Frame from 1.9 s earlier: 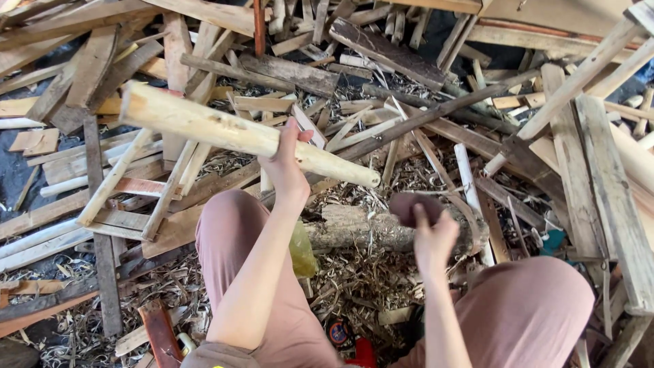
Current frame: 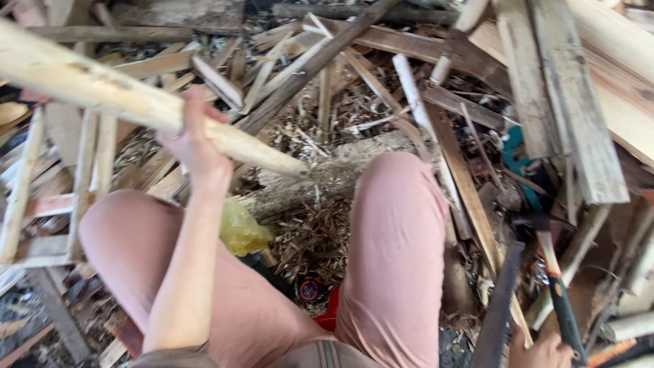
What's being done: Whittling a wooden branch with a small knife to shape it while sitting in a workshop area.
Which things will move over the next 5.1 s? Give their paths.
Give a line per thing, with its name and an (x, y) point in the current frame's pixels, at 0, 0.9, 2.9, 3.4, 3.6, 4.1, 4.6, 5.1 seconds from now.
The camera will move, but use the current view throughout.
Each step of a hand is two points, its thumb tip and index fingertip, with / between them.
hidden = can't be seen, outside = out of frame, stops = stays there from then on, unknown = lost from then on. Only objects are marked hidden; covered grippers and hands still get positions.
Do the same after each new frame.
pale peeled wooden branch: (153, 108) (191, 117) (122, 155) (91, 139) (104, 141) (129, 132) (120, 140) (144, 119)
long-handled curved knife: hidden hidden hidden (286, 208) (296, 202) (282, 204) (303, 195) (305, 194)
left hand: (201, 92)/(166, 92) (215, 98)/(201, 92) (190, 150)/(177, 147) (201, 149)/(186, 144) (199, 146)/(188, 146) (184, 136)/(176, 132) (166, 130)/(162, 128) (192, 119)/(186, 116)
right hand: (517, 327)/(543, 337) (436, 339)/(433, 323) unknown

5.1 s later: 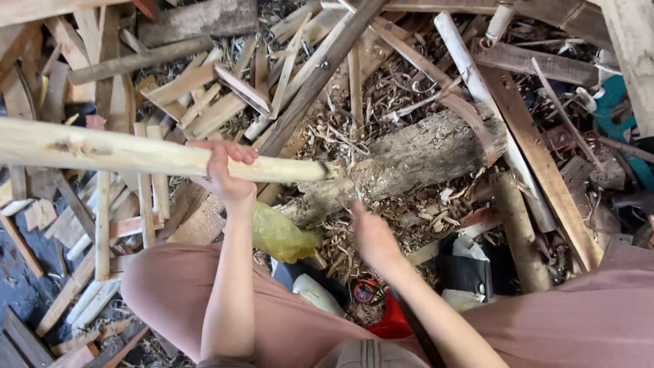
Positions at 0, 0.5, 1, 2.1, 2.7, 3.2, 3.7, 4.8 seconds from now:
pale peeled wooden branch: (169, 157) (160, 162) (165, 165) (145, 182) (142, 175) (137, 179) (135, 183) (140, 180)
long-handled curved knife: (355, 196) (353, 194) (339, 196) (321, 203) (320, 203) (330, 196) (327, 199) (312, 206)
left hand: (215, 144)/(209, 142) (207, 151)/(201, 147) (206, 158)/(205, 153) (189, 160)/(203, 171) (191, 155)/(205, 166) (182, 152)/(186, 162) (179, 153)/(184, 164) (172, 155)/(191, 164)
right hand: (352, 219)/(354, 206) (359, 221)/(356, 209) (347, 224)/(345, 205) (334, 231)/(332, 209) (338, 231)/(332, 222) (335, 214)/(334, 205) (336, 225)/(332, 218) (324, 234)/(322, 210)

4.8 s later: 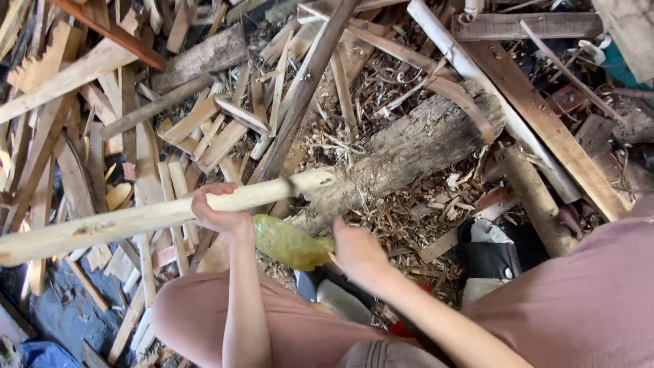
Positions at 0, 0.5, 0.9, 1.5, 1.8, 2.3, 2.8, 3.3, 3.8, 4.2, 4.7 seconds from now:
pale peeled wooden branch: (172, 213) (169, 203) (173, 202) (172, 196) (174, 195) (179, 199) (172, 195) (176, 201) (179, 199) stops
long-handled curved knife: (324, 214) (328, 206) (331, 201) (323, 212) (338, 203) (329, 210) (361, 202) (335, 208) (364, 202) (347, 201) (325, 209)
left hand: (195, 187)/(211, 192) (195, 180)/(214, 186) (199, 174)/(209, 182) (202, 172)/(216, 183) (203, 176)/(209, 184) (212, 182)/(209, 182) (210, 174)/(204, 177) (197, 181)/(213, 183) (197, 180)/(211, 182) stops
right hand: (338, 239)/(336, 217) (341, 224)/(338, 210) (338, 223)/(339, 210) (343, 224)/(342, 214) (350, 226)/(344, 214) (347, 234)/(342, 215) (369, 227)/(370, 212) (346, 232)/(346, 223) (367, 223)/(370, 218) (354, 221)/(355, 214) (344, 224)/(347, 215)

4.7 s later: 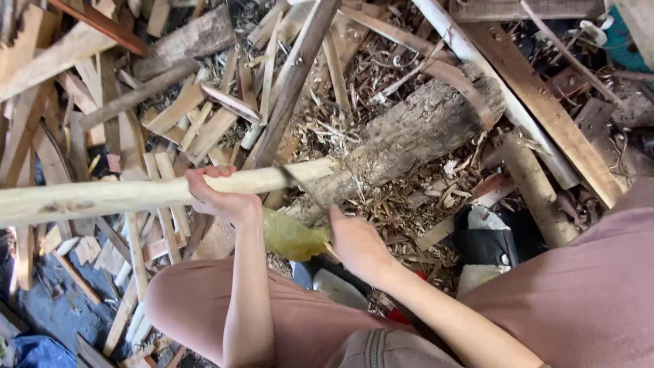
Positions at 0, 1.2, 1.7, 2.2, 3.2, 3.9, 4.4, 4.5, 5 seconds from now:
pale peeled wooden branch: (167, 192) (169, 199) (167, 190) (168, 190) (154, 198) (161, 195) (158, 196) (164, 188) (148, 205)
long-handled curved knife: (320, 203) (358, 186) (321, 203) (333, 196) (328, 198) (330, 190) (357, 182) (356, 185) (341, 189)
left hand: (189, 172)/(204, 175) (200, 188)/(202, 176) (187, 173)/(211, 173) (183, 165)/(202, 173) (196, 163)/(180, 182) (197, 164)/(181, 178) (203, 167)/(183, 177) (197, 166)/(191, 174) (161, 198)/(194, 181)
right hand: (339, 219)/(342, 210) (348, 193)/(351, 209) (334, 207)/(337, 222) (337, 202)/(343, 212) (338, 211)/(342, 203) (339, 217)/(339, 208) (371, 208)/(370, 190) (374, 212)/(370, 193) (342, 208)/(346, 217)

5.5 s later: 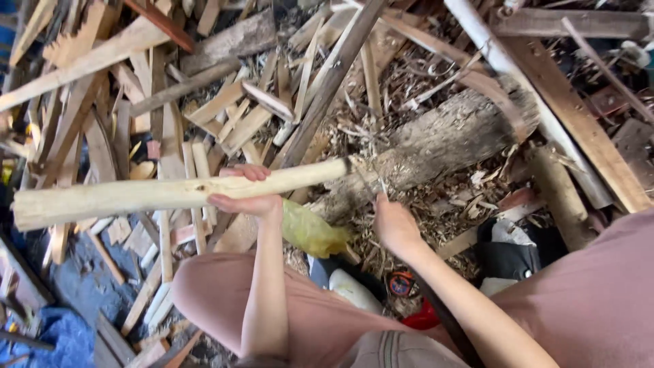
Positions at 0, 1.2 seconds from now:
left hand: (209, 206)/(239, 182) (221, 183)/(231, 178)

